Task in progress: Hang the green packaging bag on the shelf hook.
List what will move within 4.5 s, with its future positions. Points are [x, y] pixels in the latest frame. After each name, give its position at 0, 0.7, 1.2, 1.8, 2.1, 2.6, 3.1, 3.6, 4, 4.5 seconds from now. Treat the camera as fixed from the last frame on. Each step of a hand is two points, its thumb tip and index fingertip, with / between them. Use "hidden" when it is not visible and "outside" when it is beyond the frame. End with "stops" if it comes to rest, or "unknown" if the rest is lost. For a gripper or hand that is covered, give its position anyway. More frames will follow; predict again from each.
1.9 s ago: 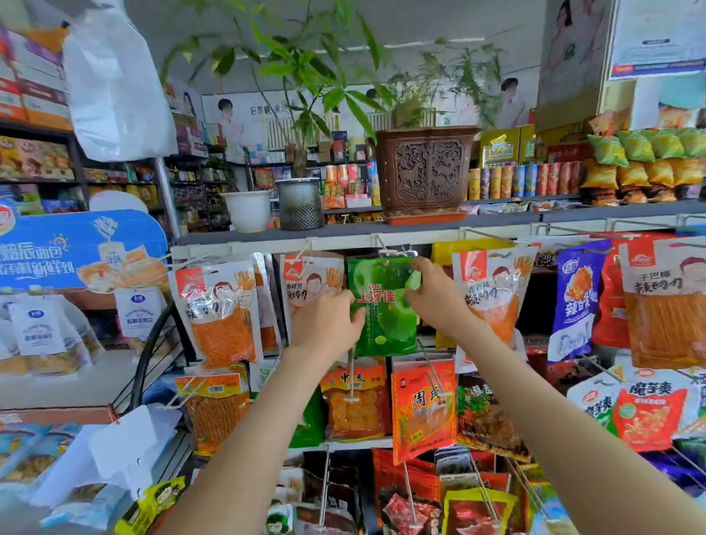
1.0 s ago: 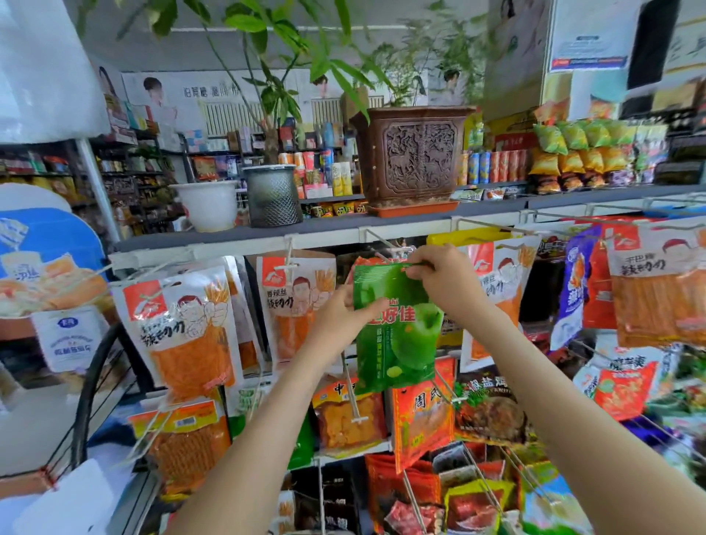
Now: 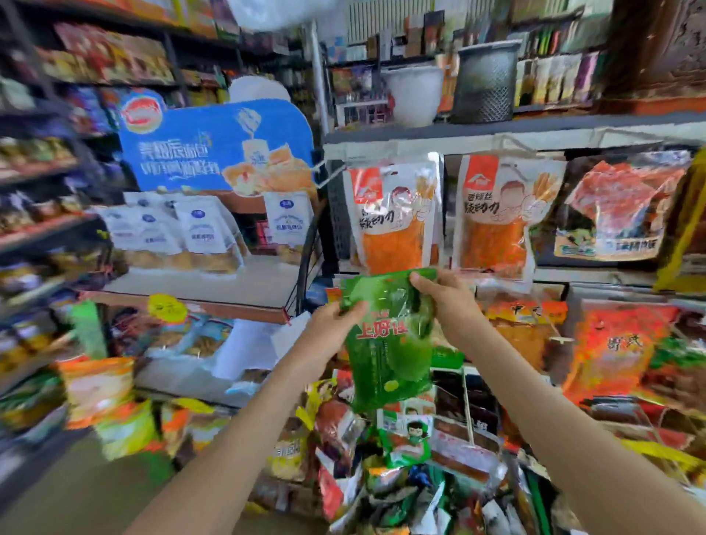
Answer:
green candy bag: [389, 338] [370, 382] [339, 409] [335, 403] [316, 389] [315, 402] [317, 407] [323, 423] [319, 406] [309, 415]
left hand: [372, 300]/[367, 309] [293, 361]/[297, 366] [287, 382]/[302, 364] [293, 384]/[298, 360] [270, 359]/[291, 359] [291, 366]/[291, 370] [289, 369]/[291, 373] [289, 382]/[288, 383] [311, 411]/[301, 390] [467, 444]/[464, 433]
right hand: [408, 280]/[411, 281] [352, 332]/[351, 337] [317, 366]/[321, 368] [309, 366]/[316, 360] [298, 355]/[304, 346] [295, 361]/[301, 356] [298, 361]/[302, 351] [302, 370]/[321, 359] [345, 403]/[356, 388] [469, 444]/[471, 444]

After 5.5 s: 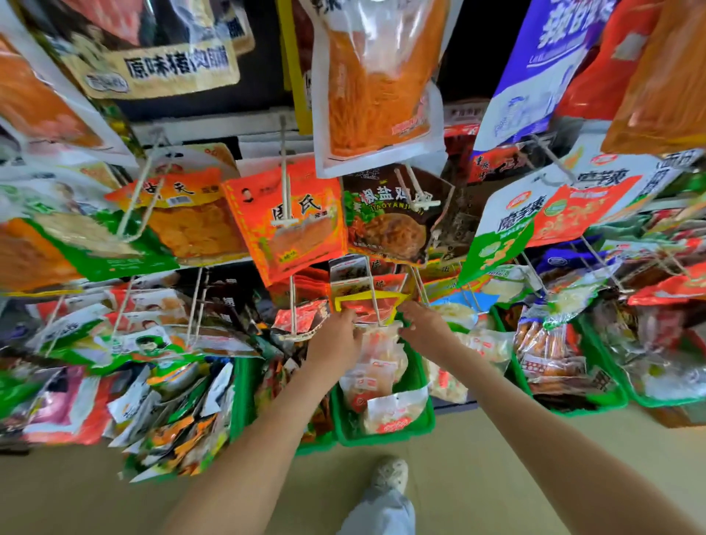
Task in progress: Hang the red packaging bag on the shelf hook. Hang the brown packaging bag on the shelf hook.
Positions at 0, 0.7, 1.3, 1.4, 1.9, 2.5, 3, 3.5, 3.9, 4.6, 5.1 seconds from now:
green candy bag: [13, 392] [13, 392] [13, 392] [13, 392] [13, 392] [13, 392] [13, 392] [13, 392] [13, 392] [13, 392] outside
red and black pork jerky bag: [300, 320] [302, 319] [311, 372] [307, 380] [203, 359] outside [141, 35] [160, 5] [145, 26] [207, 8] [207, 8]
left hand: [356, 326]/[356, 319] [273, 336]/[279, 323] [268, 352]/[269, 328] [263, 365]/[265, 339] [110, 347]/[125, 338] outside outside outside outside outside outside
right hand: [399, 328]/[397, 304] [328, 320]/[315, 286] [305, 347]/[306, 350] [297, 359]/[299, 363] [114, 349]/[121, 350] outside outside outside outside outside outside

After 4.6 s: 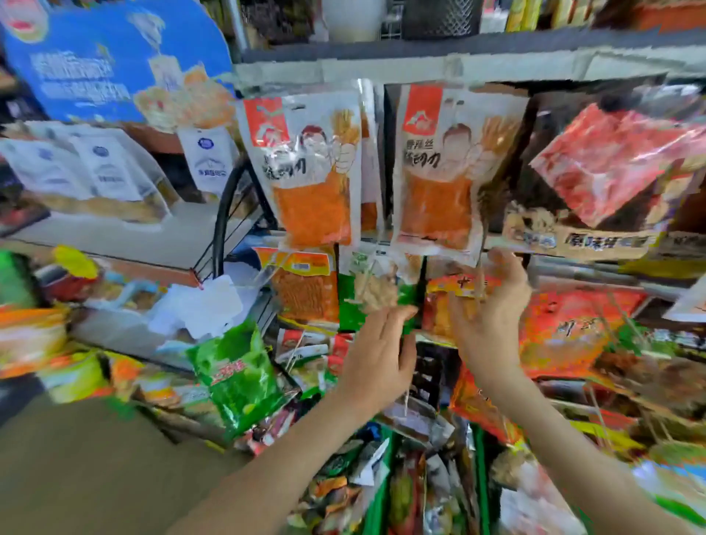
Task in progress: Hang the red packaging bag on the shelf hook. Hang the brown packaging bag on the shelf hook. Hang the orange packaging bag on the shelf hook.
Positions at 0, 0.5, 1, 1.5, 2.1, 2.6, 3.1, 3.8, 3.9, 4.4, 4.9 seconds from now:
green candy bag: [237, 377] [233, 373] [254, 372] [247, 361] [234, 358] [234, 358] [234, 358] [234, 358] [234, 358] [234, 358] hidden
brown duck leg bag with yellow top: hidden hidden hidden [228, 415] [241, 395] [235, 399] [218, 419] [186, 467] [186, 467] [289, 480] outside
left hand: [414, 332]/[415, 308] [212, 390]/[196, 393] [233, 414]/[246, 394] [222, 381]/[216, 383] [220, 381]/[210, 391] [207, 370]/[197, 376] [170, 400]/[159, 412] [166, 425]/[148, 434] [163, 425]/[145, 435] [301, 419]/[302, 414] outside
right hand: [455, 289]/[493, 248] [244, 405]/[258, 389] [262, 423]/[254, 424] [256, 406]/[248, 405] [249, 387]/[253, 387] [245, 384]/[243, 392] [223, 430]/[227, 442] [211, 410]/[212, 405] [210, 410]/[212, 409] [313, 410]/[304, 417] outside

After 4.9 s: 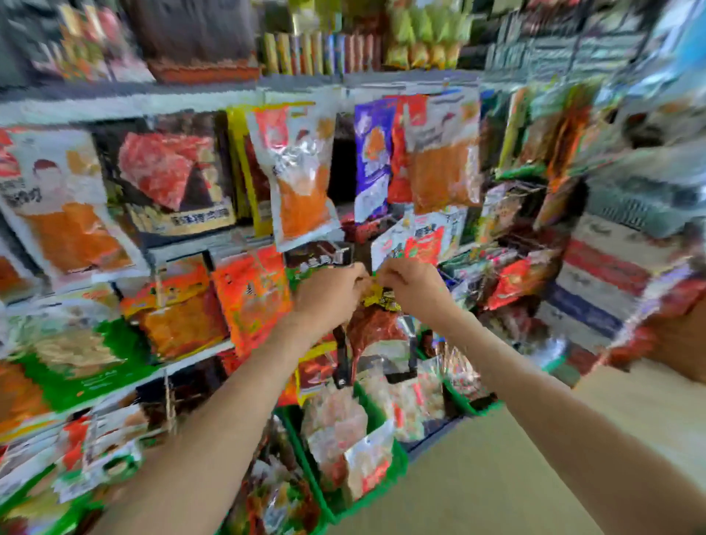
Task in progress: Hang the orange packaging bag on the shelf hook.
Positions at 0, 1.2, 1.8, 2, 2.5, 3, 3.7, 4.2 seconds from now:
brown duck leg bag with yellow top: [378, 331] [651, 177] [619, 165] [614, 157] [640, 146] [602, 135] [590, 113] [570, 116]
orange panda snack bag: [568, 138] [568, 138] [568, 130] [567, 128] [598, 130] [561, 159] [574, 137] [574, 138]
left hand: [368, 280]/[367, 282] [647, 129]/[635, 136] [599, 120]/[586, 123] [590, 117]/[587, 129] [610, 109]/[617, 112] [570, 129]/[566, 136] [572, 112]/[579, 123] [560, 119]/[578, 121]
right hand: [387, 280]/[382, 283] [651, 134]/[646, 135] [621, 129]/[618, 131] [617, 125]/[615, 127] [642, 111]/[649, 110] [611, 103]/[609, 104] [607, 76]/[601, 82] [591, 79]/[583, 85]

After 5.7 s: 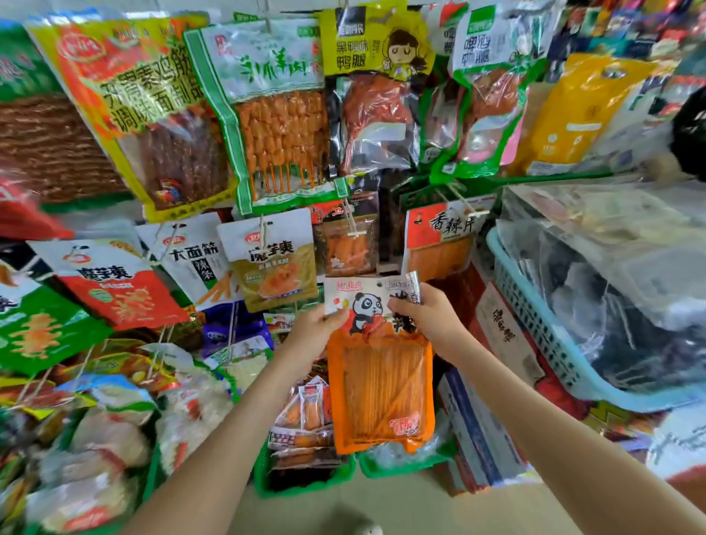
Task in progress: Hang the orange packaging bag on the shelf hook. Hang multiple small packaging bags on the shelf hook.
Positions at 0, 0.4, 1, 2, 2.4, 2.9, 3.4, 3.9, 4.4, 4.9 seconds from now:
orange panda snack bag: [378, 364] [360, 428] [358, 525] [357, 527] [354, 521] stops
left hand: [350, 305]/[350, 302] [339, 416]/[339, 427] [321, 506]/[321, 511] [337, 516]/[331, 512] [293, 470]/[287, 461] [104, 463]/[111, 449] outside outside outside outside
right hand: [388, 301]/[387, 293] [385, 401]/[395, 403] [361, 498]/[359, 494] [361, 517]/[362, 503] [304, 465]/[302, 458] [144, 446]/[143, 427] outside outside outside outside

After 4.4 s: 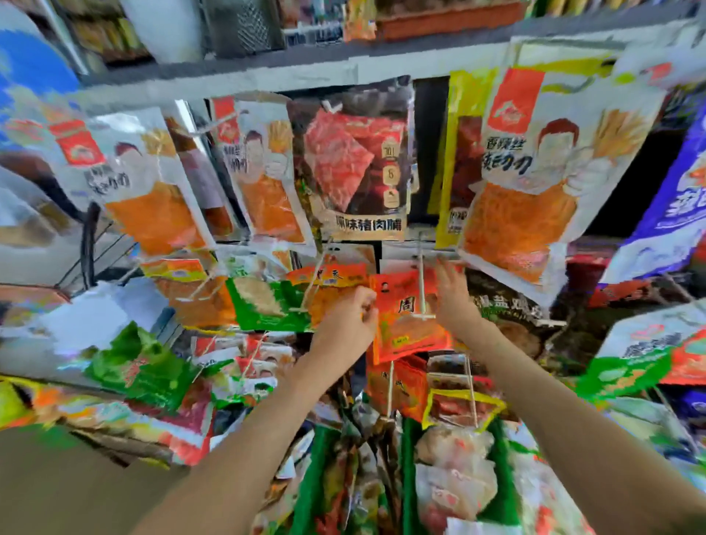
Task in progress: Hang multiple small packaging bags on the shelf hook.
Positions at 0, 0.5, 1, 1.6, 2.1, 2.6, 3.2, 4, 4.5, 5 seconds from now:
red-orange Zhoushi snack bag: [410, 312] [414, 354] [406, 410] [381, 479] [387, 431] [388, 432] [398, 378] [390, 388] stops
yellow-edged meat snack bag: [461, 409] [461, 409] [461, 409] [461, 409] [461, 409] [461, 409] [461, 409] [465, 407] [465, 469] [471, 470]
left hand: [376, 307]/[375, 293] [380, 320]/[376, 290] [383, 379]/[382, 380] [364, 440]/[365, 445] [366, 404]/[367, 406] [366, 402]/[370, 402] [380, 379]/[383, 366] [431, 414]/[432, 394] [439, 438]/[441, 419] [466, 422]/[471, 414]
right hand: [432, 296]/[433, 264] [440, 314]/[428, 309] [418, 381]/[416, 380] [387, 445]/[388, 448] [394, 412]/[389, 413] [396, 410]/[391, 409] [409, 391]/[409, 375] [492, 419]/[496, 392] [481, 445]/[481, 445] [486, 427]/[479, 423]

